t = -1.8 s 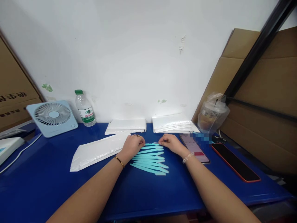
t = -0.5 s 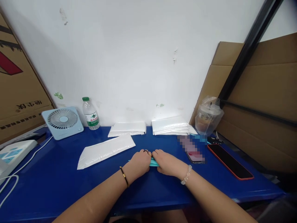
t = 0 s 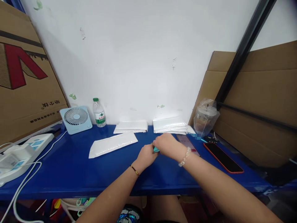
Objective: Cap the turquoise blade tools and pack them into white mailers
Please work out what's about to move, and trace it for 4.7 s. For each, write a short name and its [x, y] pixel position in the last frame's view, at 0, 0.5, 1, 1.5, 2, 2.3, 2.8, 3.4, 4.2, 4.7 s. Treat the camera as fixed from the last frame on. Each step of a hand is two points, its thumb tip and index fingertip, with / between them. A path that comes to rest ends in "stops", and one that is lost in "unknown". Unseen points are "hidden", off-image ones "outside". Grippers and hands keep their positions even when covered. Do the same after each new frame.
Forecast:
bunch of turquoise blade tools: [156, 149] [156, 149] [176, 153] [179, 151] [181, 153] [164, 176] [167, 168] [166, 153] [172, 155] [152, 137]
white padded mailer: [113, 144] [113, 144] [112, 144] [119, 129] [147, 143] [147, 143] [147, 145] [146, 146] [149, 145] [147, 139]
left hand: [159, 152]/[157, 153] [166, 157]/[160, 158] [133, 154]/[129, 134] [120, 124]/[122, 126] [140, 132]/[144, 134] [142, 133]/[147, 136] [145, 137]/[151, 138] [146, 138]/[149, 139] [147, 137]/[152, 136] [148, 134]/[149, 131]
right hand: [160, 149]/[158, 148] [153, 147]/[146, 135] [169, 146]/[170, 149] [171, 145]/[168, 150] [169, 148]/[163, 151] [149, 175]/[148, 169] [155, 169]/[153, 162] [152, 151]/[153, 152] [156, 150]/[154, 153] [148, 147]/[147, 135]

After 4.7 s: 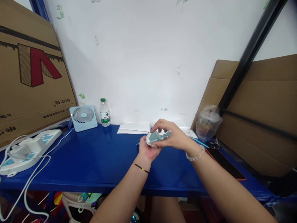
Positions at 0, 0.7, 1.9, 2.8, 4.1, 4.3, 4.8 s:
white padded mailer: [151, 139] [152, 137] [173, 121] stops
white padded mailer: [135, 126] [135, 126] [135, 126] [134, 123] [146, 119] [154, 115] [156, 115]
left hand: [152, 135]/[154, 131] [147, 133]/[153, 129] [146, 126]/[149, 127] [134, 129]/[136, 131] [147, 119]/[142, 113] [156, 118]/[153, 114] [157, 115]/[152, 112]
right hand: [153, 146]/[152, 134] [162, 136]/[162, 137] [184, 119]/[185, 121] [147, 128]/[145, 126] [158, 131]/[156, 135] [157, 132]/[155, 135] [157, 132]/[157, 135]

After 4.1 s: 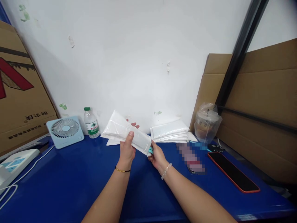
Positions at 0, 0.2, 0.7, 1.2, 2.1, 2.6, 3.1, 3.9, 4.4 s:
white padded mailer: [127, 133] [137, 127] [141, 126] [105, 141] [103, 152] stops
bunch of turquoise blade tools: [151, 150] [152, 152] [156, 150] [149, 149] [147, 171] [145, 162] stops
left hand: [133, 130]/[128, 122] [144, 128]/[141, 122] [145, 125]/[140, 120] [99, 137]/[101, 134] [147, 162]/[148, 162] [145, 153]/[146, 155] [146, 157]/[145, 154] [144, 156]/[142, 154] [146, 158]/[144, 159]
right hand: [151, 141]/[150, 145] [151, 142]/[148, 144] [151, 141]/[151, 145] [156, 139]/[157, 146] [153, 159]/[154, 161] [153, 155]/[154, 154] [157, 153]/[158, 152] [159, 155]/[160, 153] [159, 156]/[161, 155]

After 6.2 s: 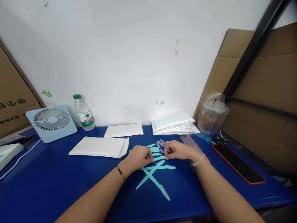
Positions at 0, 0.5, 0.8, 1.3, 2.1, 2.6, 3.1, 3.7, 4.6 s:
bunch of turquoise blade tools: [154, 161] [154, 161] [154, 161] [154, 161] [154, 161] [154, 161] [154, 161] [154, 161] [150, 152]
clear plastic blade caps: [161, 144] [161, 144] [161, 144] [161, 144] [161, 144] [161, 144] [161, 144] [161, 144] [164, 150]
left hand: [154, 161]/[151, 162] [151, 154]/[148, 153] [155, 161]/[152, 163] [157, 168]/[154, 163] [158, 185]/[156, 174] [151, 152]/[149, 154] [146, 143]/[144, 146] [145, 142]/[145, 144] [156, 157]/[156, 145]
right hand: [166, 160]/[167, 157] [164, 161]/[164, 157] [162, 158]/[164, 156] [170, 171]/[170, 166] [165, 146]/[167, 148] [163, 150]/[160, 147] [168, 135]/[167, 137] [162, 138]/[162, 141] [160, 144]/[155, 140]

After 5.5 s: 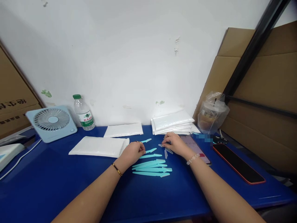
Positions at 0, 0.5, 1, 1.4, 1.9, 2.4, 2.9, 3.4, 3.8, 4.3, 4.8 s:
left hand: [145, 152]/[144, 153] [145, 151]/[144, 152] [146, 151]/[146, 152] [146, 149]/[146, 151] [148, 155]/[147, 155] [147, 152]/[145, 152] [147, 152]/[145, 152] [147, 152]/[145, 152] [146, 151]/[145, 151] [150, 157]/[148, 159] [149, 154]/[147, 155]
right hand: [162, 145]/[162, 145] [160, 146]/[160, 147] [157, 149]/[157, 149] [155, 148]/[154, 149] [165, 144]/[163, 144] [162, 143]/[161, 143] [161, 146]/[161, 147] [162, 149]/[161, 148] [157, 148]/[156, 149] [165, 155]/[164, 154] [164, 152]/[164, 151]

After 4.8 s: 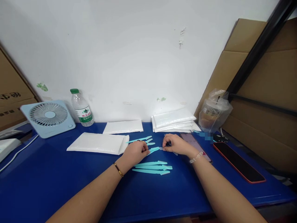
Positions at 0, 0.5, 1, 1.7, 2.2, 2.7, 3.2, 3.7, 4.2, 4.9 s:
left hand: [149, 151]/[147, 152] [150, 154]/[149, 154] [146, 149]/[144, 148] [147, 150]/[145, 150] [147, 150]/[145, 150] [147, 150]/[146, 150] [147, 149]/[145, 151] [147, 150]/[144, 150] [147, 149]/[146, 150] [148, 143]/[148, 137]
right hand: [164, 149]/[164, 148] [159, 151]/[160, 150] [176, 153]/[170, 150] [168, 146]/[162, 144] [168, 143]/[163, 142] [162, 147]/[161, 147] [160, 146]/[159, 147] [162, 146]/[161, 144] [157, 147]/[157, 148] [171, 138]/[169, 137]

